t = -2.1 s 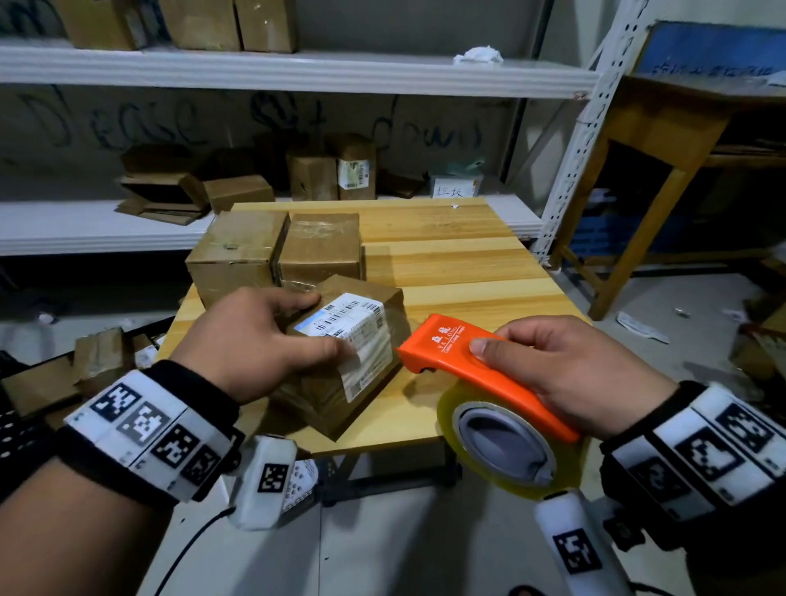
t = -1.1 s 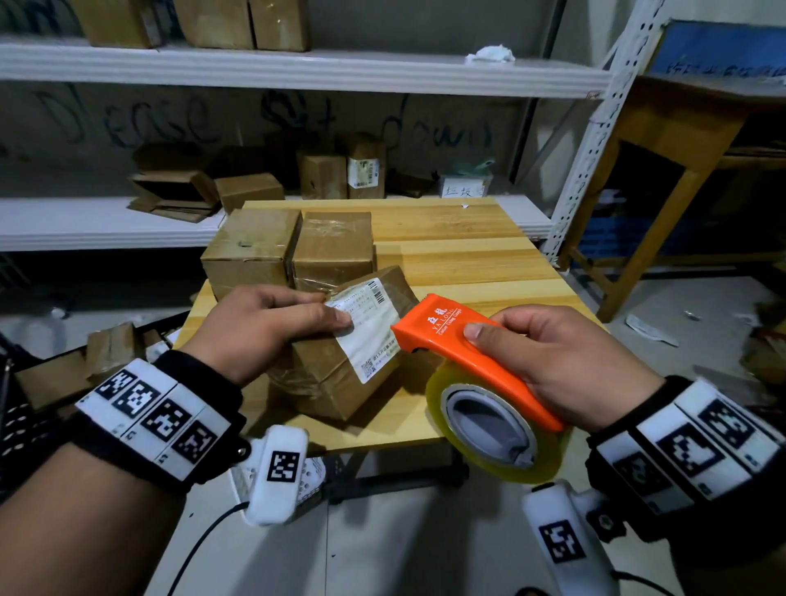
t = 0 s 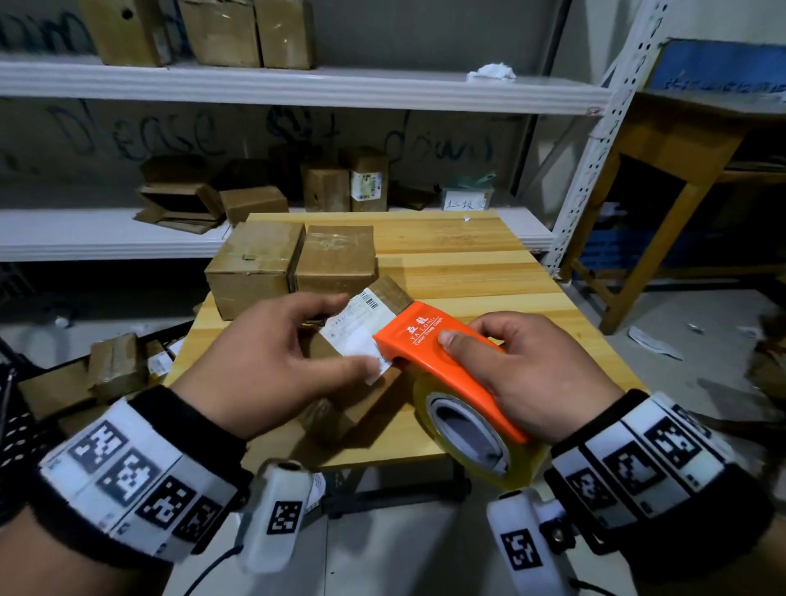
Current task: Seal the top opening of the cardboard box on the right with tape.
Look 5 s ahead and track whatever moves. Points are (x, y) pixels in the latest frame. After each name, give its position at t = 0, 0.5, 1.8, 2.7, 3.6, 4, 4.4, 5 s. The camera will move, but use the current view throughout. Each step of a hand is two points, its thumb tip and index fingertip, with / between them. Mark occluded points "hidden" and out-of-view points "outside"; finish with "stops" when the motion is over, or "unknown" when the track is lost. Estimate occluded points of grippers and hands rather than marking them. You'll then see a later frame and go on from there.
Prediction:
cardboard box with white shipping label: (355, 350) (354, 345) (364, 361) (372, 360) (360, 353) (354, 351) (356, 376) (370, 373)
orange tape dispenser with tape roll: (464, 396) (455, 386) (495, 406) (520, 419) (530, 423) (501, 422) (487, 418) (497, 411)
left hand: (388, 372)/(358, 294) (385, 412)/(347, 293) (373, 391)/(350, 307) (374, 383)/(353, 311) (342, 333)/(336, 326) (330, 324)/(323, 327) (310, 320)/(317, 328) (389, 418)/(335, 295)
right hand: (436, 321)/(446, 354) (431, 315)/(439, 349) (472, 332)/(477, 373) (493, 347)/(497, 387) (503, 350)/(511, 392) (473, 348)/(489, 394) (462, 343)/(475, 387) (473, 337)/(489, 385)

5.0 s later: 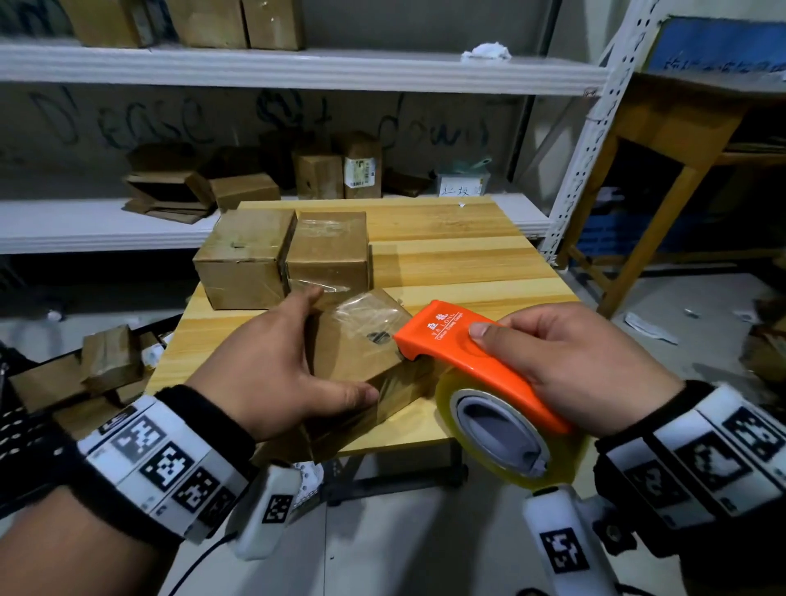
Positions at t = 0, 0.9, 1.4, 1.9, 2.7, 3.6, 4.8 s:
orange tape dispenser with tape roll: (491, 396) (496, 421) (522, 429) (538, 436) (494, 442) (518, 443) (536, 353)
left hand: (381, 404)/(326, 281) (399, 389)/(354, 296) (404, 385)/(351, 296) (398, 374)/(339, 295) stops
right hand: (466, 321)/(483, 370) (461, 345)/(467, 386) (485, 357)/(501, 399) (493, 361)/(521, 410) (451, 371)/(480, 407) (476, 392)/(492, 387) (452, 325)/(428, 338)

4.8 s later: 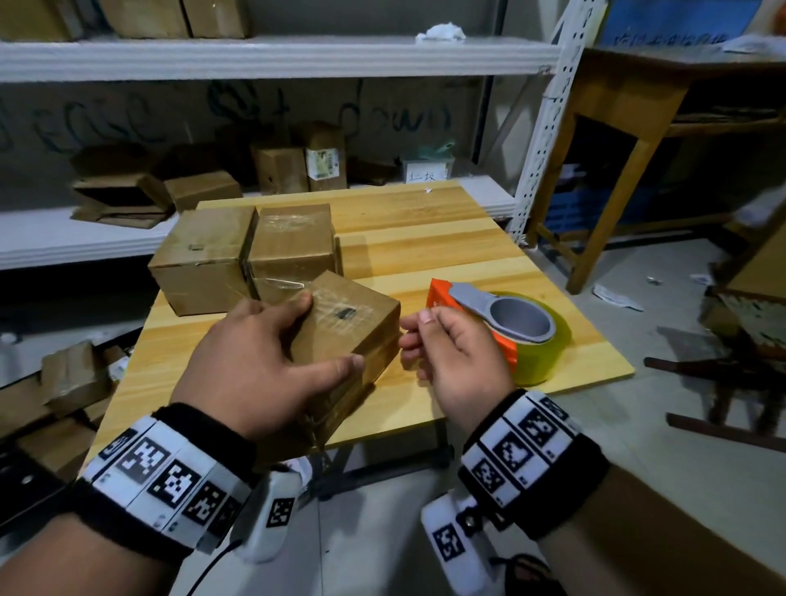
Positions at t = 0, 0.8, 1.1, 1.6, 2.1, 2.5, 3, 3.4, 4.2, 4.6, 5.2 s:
cardboard box with white shipping label: (345, 343) (346, 341) (345, 341) (345, 343) (345, 343) (338, 341) (332, 347) (327, 351) (329, 348) (330, 348) (328, 342)
left hand: (366, 360)/(308, 290) (365, 362)/(308, 292) (365, 363)/(309, 292) (364, 364)/(309, 291) (364, 365)/(310, 293) (362, 370)/(308, 289) (340, 394)/(304, 289) (335, 391)/(303, 290) (330, 387)/(318, 292) (328, 388)/(334, 296) (343, 372)/(306, 301)
right hand: (420, 311)/(399, 326) (388, 344)/(394, 344) (394, 347)/(403, 344) (400, 347)/(416, 340) (383, 362)/(400, 350) (385, 295)/(409, 274) (369, 373)/(386, 291) (382, 356)/(340, 278) (382, 347)/(357, 299) (367, 352)/(364, 291) (400, 309)/(412, 283)

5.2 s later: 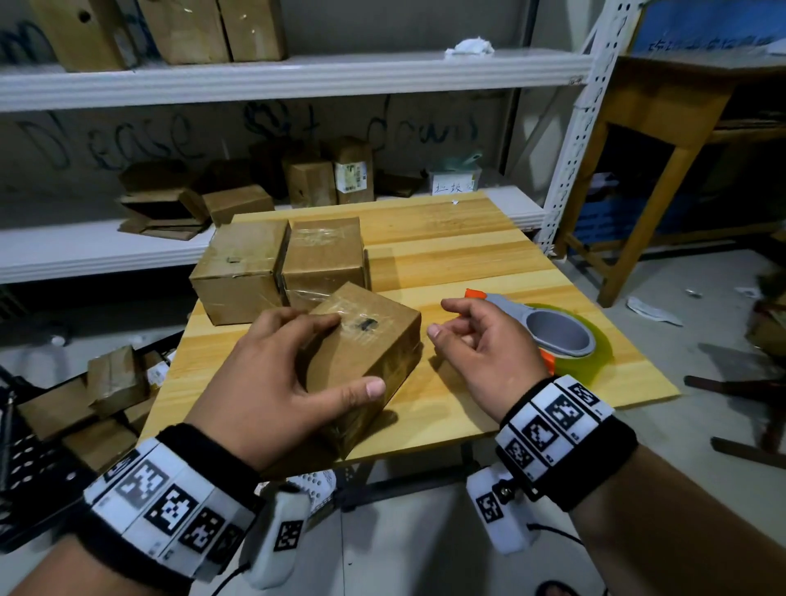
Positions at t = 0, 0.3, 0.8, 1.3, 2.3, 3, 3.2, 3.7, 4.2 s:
cardboard box with white shipping label: (361, 356) (376, 361) (400, 339) (440, 291) (430, 279) (424, 259) (416, 252) stops
left hand: (377, 389)/(338, 314) (386, 422)/(345, 317) (400, 379)/(361, 294) (400, 287)/(407, 300) (413, 304)/(385, 274) (423, 306)/(418, 248) (415, 293)/(408, 244) (411, 297)/(402, 230) (524, 296)/(478, 279)
right hand: (430, 324)/(442, 297) (442, 309)/(447, 297) (459, 293)/(466, 281) (479, 262)/(461, 271) (435, 309)/(452, 251) (448, 274)/(452, 246) (444, 281)/(444, 253) (443, 279)/(448, 246) (589, 273)/(595, 257)

